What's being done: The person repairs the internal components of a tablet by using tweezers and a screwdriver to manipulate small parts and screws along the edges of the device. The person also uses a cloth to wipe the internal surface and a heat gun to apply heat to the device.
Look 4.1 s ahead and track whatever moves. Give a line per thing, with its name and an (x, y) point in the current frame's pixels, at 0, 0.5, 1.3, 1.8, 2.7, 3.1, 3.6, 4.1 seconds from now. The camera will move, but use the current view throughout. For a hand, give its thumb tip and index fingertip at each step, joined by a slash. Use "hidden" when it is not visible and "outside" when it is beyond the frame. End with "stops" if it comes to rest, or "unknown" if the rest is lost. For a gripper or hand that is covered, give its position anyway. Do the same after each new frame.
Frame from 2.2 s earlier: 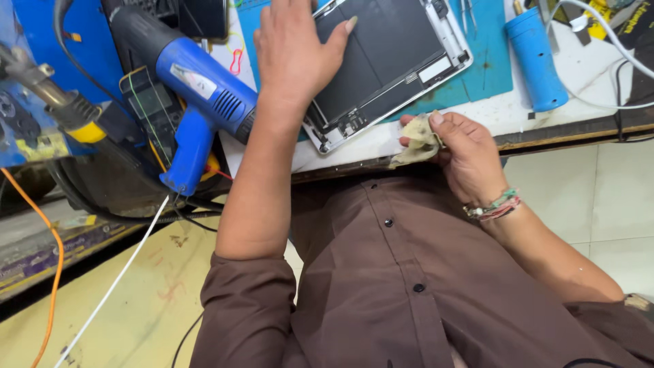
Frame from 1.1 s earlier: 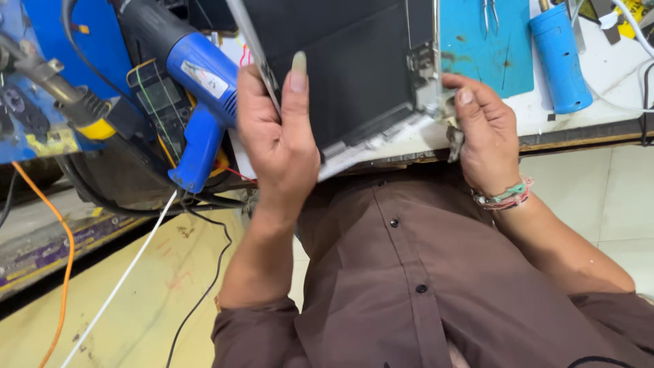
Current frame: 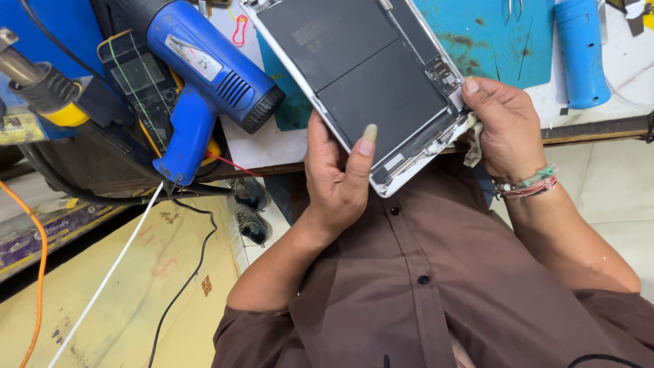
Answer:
opened tablet with exposed battery: (358, 70) (532, 29) (554, 25) (503, 24) (412, 43) (404, 44) (402, 38) (401, 36)
blue heat gun: (199, 72) (199, 72) (199, 72) (188, 80) (249, 289) (273, 254) (276, 251) (257, 275)
small stained beige cloth: (471, 141) (587, 121) (599, 125) (564, 121) (491, 119) (486, 124) (484, 118) (485, 115)
left hand: (370, 137)/(345, 94) (311, 120)/(273, 87) (228, 148)/(175, 106) (199, 147)/(140, 95) (244, 337)/(235, 322) (273, 274)/(261, 272) (255, 303)/(248, 317) (238, 330)/(233, 335)
right hand: (473, 84)/(451, 89) (629, 60)/(591, 49) (649, 70)/(604, 47) (613, 59)/(577, 51) (495, 56)/(484, 43) (484, 61)/(476, 47) (482, 58)/(477, 47) (485, 54)/(481, 37)

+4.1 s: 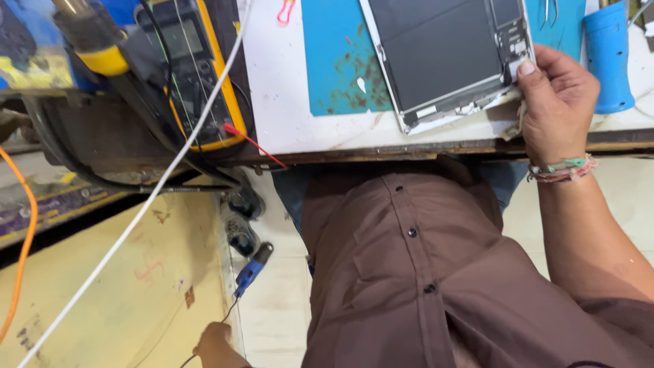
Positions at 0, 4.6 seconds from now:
opened tablet with exposed battery: (441, 37) (435, 58)
blue heat gun: (253, 266) (236, 237)
small stained beige cloth: (515, 123) outside
left hand: (228, 320)/(221, 325) (379, 124)/(329, 61)
right hand: (524, 63)/(520, 47) outside

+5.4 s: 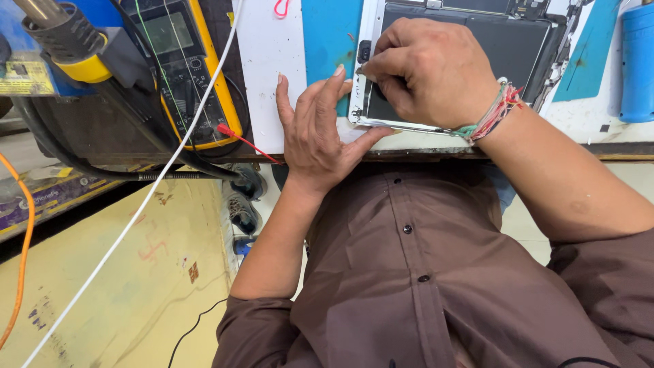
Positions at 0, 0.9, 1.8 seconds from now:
small stained beige cloth: (368, 77) (370, 86) (371, 92)
left hand: (393, 133)/(337, 69) (399, 140)/(331, 55) (398, 140)/(333, 58)
right hand: (382, 80)/(374, 74) (387, 89)/(371, 83) (386, 93)/(372, 90)

